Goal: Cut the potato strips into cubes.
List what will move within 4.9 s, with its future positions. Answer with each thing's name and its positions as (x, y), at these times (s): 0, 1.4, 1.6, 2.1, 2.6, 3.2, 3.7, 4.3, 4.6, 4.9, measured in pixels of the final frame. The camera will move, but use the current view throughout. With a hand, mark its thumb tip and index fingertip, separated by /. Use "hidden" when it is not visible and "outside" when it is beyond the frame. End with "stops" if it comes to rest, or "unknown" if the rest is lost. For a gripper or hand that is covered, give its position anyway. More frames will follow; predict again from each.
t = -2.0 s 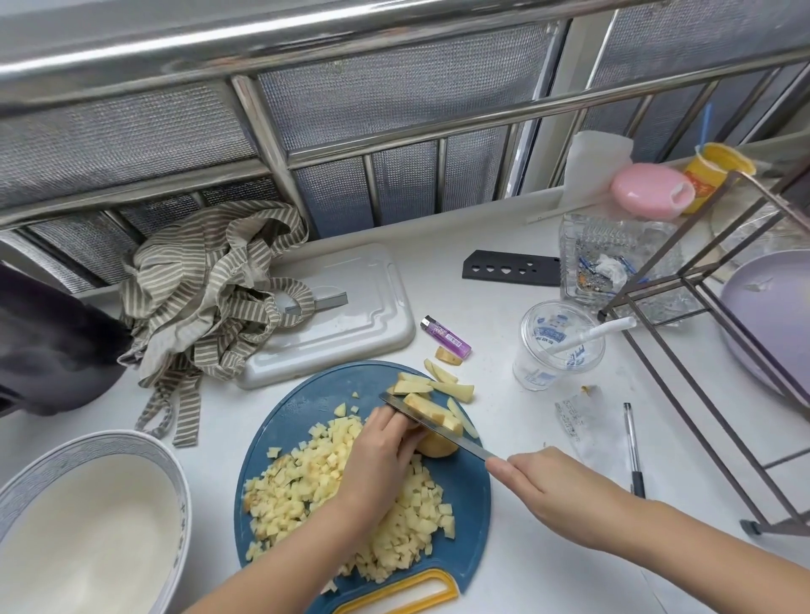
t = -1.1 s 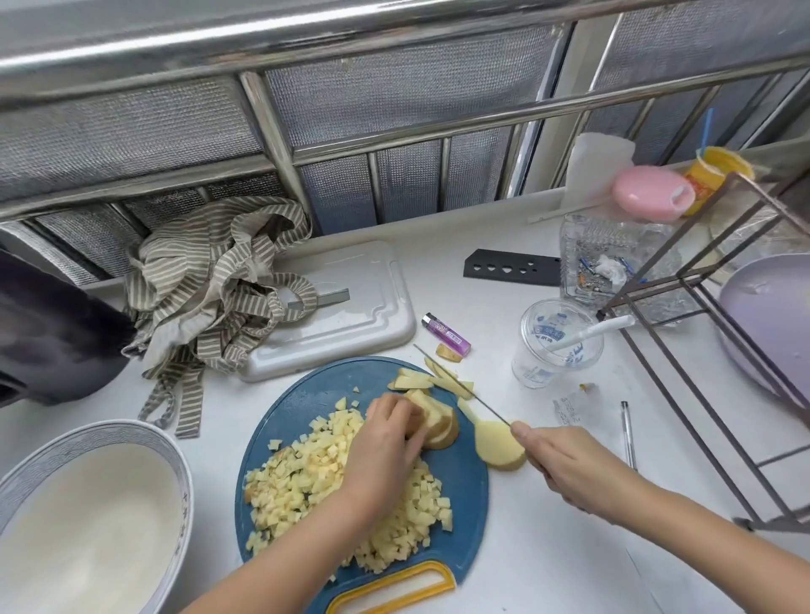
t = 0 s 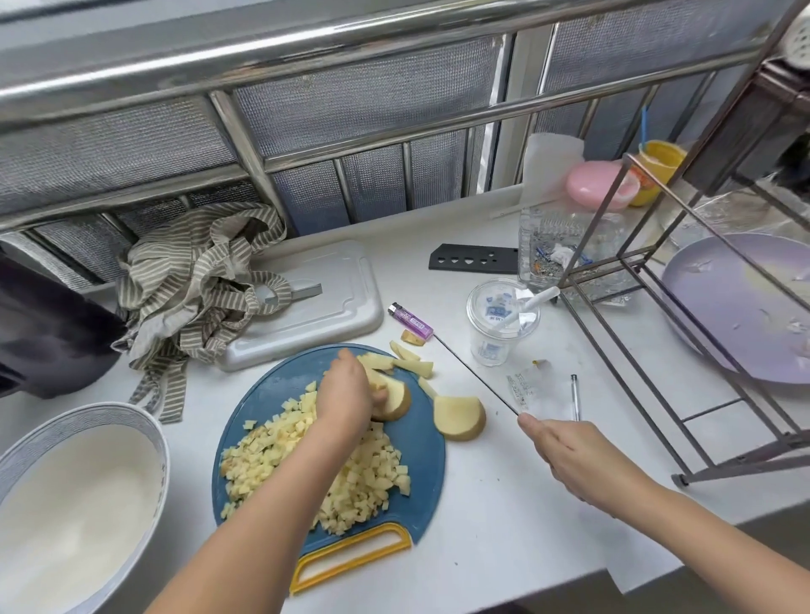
black kitchen knife: (501, 399) (498, 405) (476, 396) (499, 394) (501, 390) (484, 383) (477, 379) (478, 374) (478, 376) (474, 387)
thick round potato slice: (458, 417) (385, 379) (383, 385) hidden hidden hidden hidden hidden hidden hidden
curved potato strip: (404, 352) (404, 352) (404, 352) (404, 352) (404, 352) (421, 358) hidden hidden hidden hidden
small potato piece with skin: (413, 338) (413, 338) (413, 338) (413, 338) (413, 338) (413, 338) (413, 338) (413, 338) (413, 341) (390, 346)
left hand: (377, 387)/(348, 370) (408, 391)/(359, 374) (402, 397)/(357, 384) (423, 385)/(441, 383) (399, 361)/(398, 359) (428, 363)/(420, 357) (397, 363)/(406, 361) (401, 335)/(410, 326) (410, 339)/(407, 331) (389, 345)/(388, 335)
right hand: (521, 416)/(560, 453) (515, 416)/(555, 449) (491, 405)/(531, 437) (515, 405)/(555, 441) (514, 405)/(548, 444) (494, 394)/(529, 435) (487, 390)/(524, 432) (486, 379)/(525, 426) (489, 388)/(523, 430) (484, 399)/(517, 438)

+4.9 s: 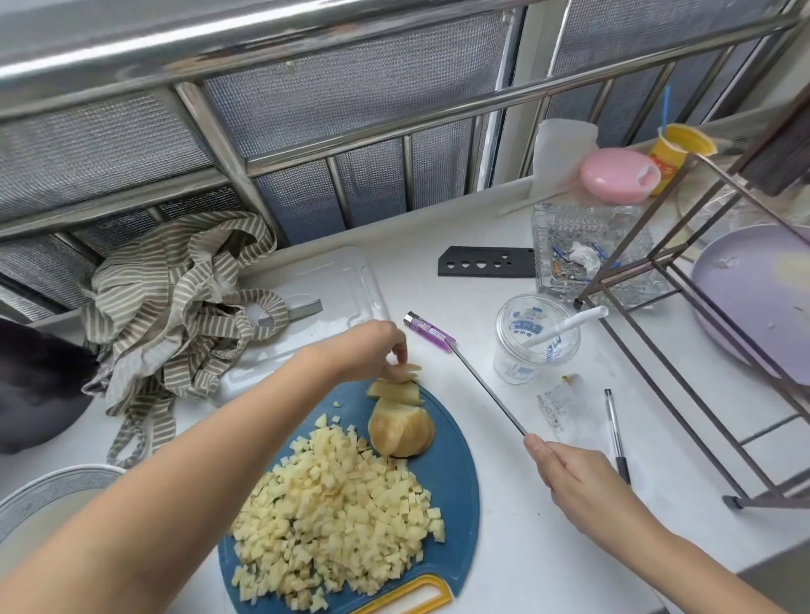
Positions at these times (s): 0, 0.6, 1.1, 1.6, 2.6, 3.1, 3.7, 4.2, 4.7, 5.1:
black kitchen knife: (513, 420) (495, 437) (466, 424) (462, 419) (452, 431) (445, 437) (435, 440) (437, 434) (433, 425) (458, 429)
left hand: (405, 369)/(403, 356) (399, 394)/(385, 358) (393, 449)/(384, 427) (392, 444)/(399, 422) (392, 444)/(397, 426) (389, 440)/(396, 430) (386, 440)/(393, 432) (423, 458)/(391, 432) (432, 440)/(383, 429) (421, 448)/(391, 425)
right hand: (528, 437)/(566, 478) (512, 457)/(553, 489) (486, 432)/(535, 451) (482, 426)/(528, 441) (472, 437)/(521, 455) (468, 443)/(516, 459) (453, 447)/(499, 470) (453, 432)/(501, 454) (449, 419)/(502, 439) (474, 433)/(519, 451)

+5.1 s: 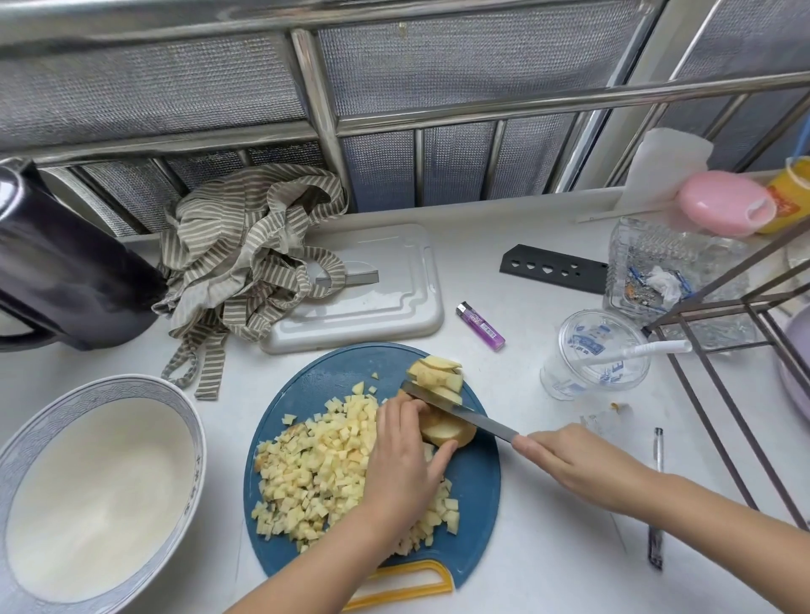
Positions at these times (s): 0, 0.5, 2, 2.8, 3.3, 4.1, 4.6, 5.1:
black kitchen knife: (496, 429) (484, 435) (473, 425) (458, 410) (455, 404) (477, 430) (476, 433) (467, 427)
right hand: (514, 438)/(554, 468) (505, 441)/(551, 474) (489, 429)/(533, 458) (467, 410)/(508, 438) (456, 391)/(498, 424) (493, 427)/(538, 468) (493, 434)/(541, 467) (481, 430)/(529, 458)

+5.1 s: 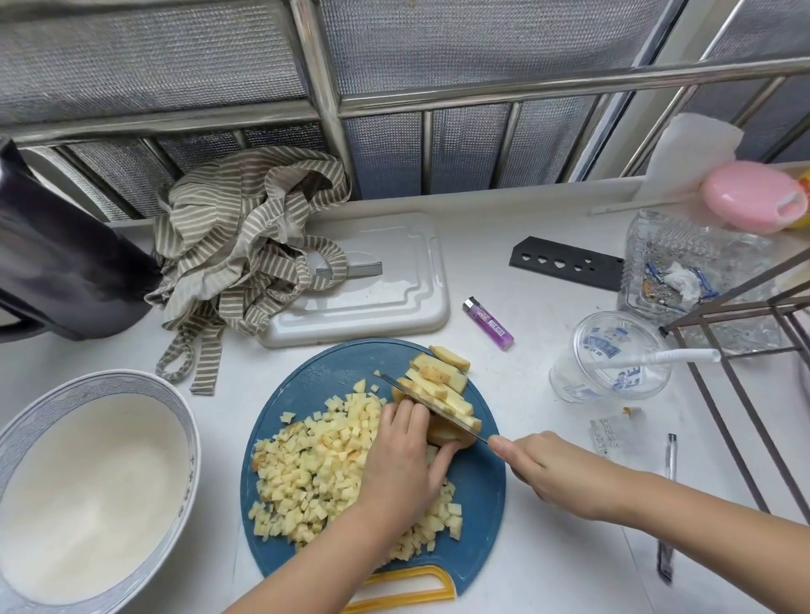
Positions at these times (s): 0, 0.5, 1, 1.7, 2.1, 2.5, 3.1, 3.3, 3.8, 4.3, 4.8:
black kitchen knife: (473, 433) (472, 431) (469, 425) (461, 417) (467, 418) (469, 416) (484, 446) (490, 441) (499, 433) (497, 430) (489, 428)
left hand: (456, 438)/(430, 424) (455, 438)/(428, 422) (455, 438)/(430, 423) (457, 439)/(433, 421) (452, 442)/(429, 424) (453, 441)/(426, 428) (452, 450)/(418, 414) (450, 446)/(419, 421) stops
right hand: (489, 438)/(538, 468) (481, 426)/(527, 467) (471, 416)/(524, 455) (462, 407)/(511, 443) (462, 400)/(511, 442) (467, 396)/(510, 442) (498, 446)/(550, 489) (506, 442)/(559, 484) (512, 426)/(566, 467) (508, 419)/(557, 460) (495, 419)/(541, 460)

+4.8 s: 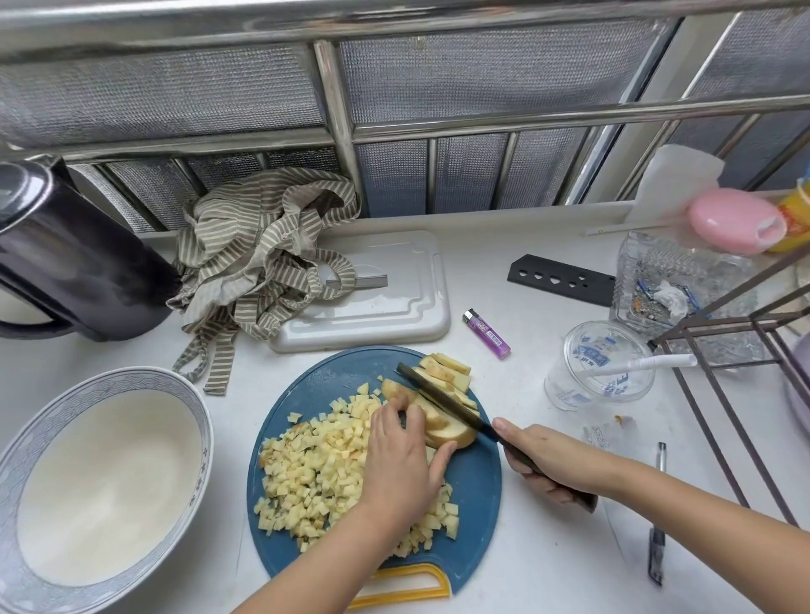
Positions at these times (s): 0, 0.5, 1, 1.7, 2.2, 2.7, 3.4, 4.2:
black kitchen knife: (485, 428) (469, 420) (473, 419) (484, 425) (479, 423) (460, 423) (475, 419) (460, 440)
right hand: (490, 419)/(533, 460) (472, 410)/(512, 449) (479, 409)/(517, 451) (490, 404)/(525, 451) (489, 407)/(525, 452) (463, 420)/(508, 459) (479, 407)/(520, 453) (469, 440)/(519, 468)

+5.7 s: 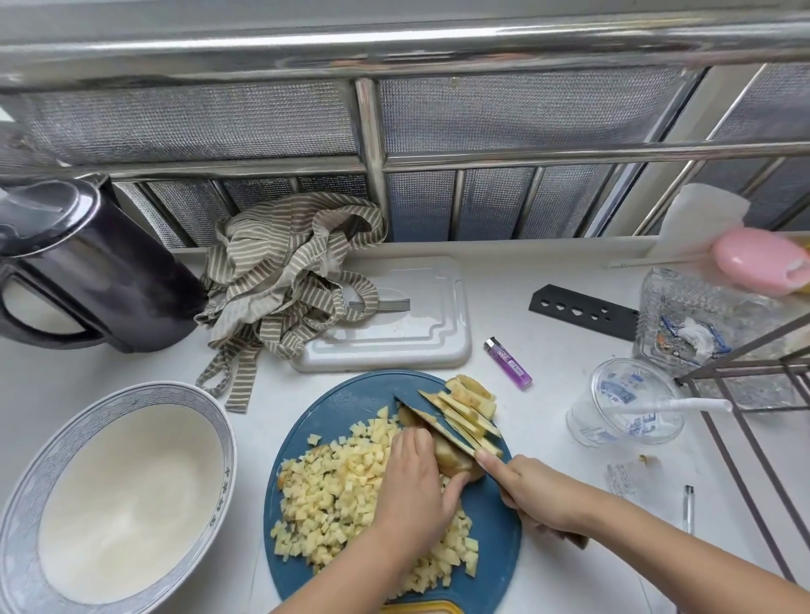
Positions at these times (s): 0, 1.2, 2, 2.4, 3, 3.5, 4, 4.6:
black kitchen knife: (477, 460) (497, 478) (487, 479) (480, 474) (477, 471) (475, 467) (467, 462) (468, 458)
left hand: (465, 470)/(436, 454) (463, 464)/(435, 438) (455, 456)/(438, 438) (457, 455)/(442, 436) (456, 461)/(441, 451) (455, 464)/(438, 455) (456, 460)/(439, 448) (456, 454)/(438, 444)
right hand: (477, 446)/(524, 490) (498, 461)/(547, 515) (490, 473)/(535, 524) (480, 458)/(529, 507) (475, 456)/(524, 507) (472, 450)/(520, 497) (466, 444)/(515, 495) (467, 438)/(507, 492)

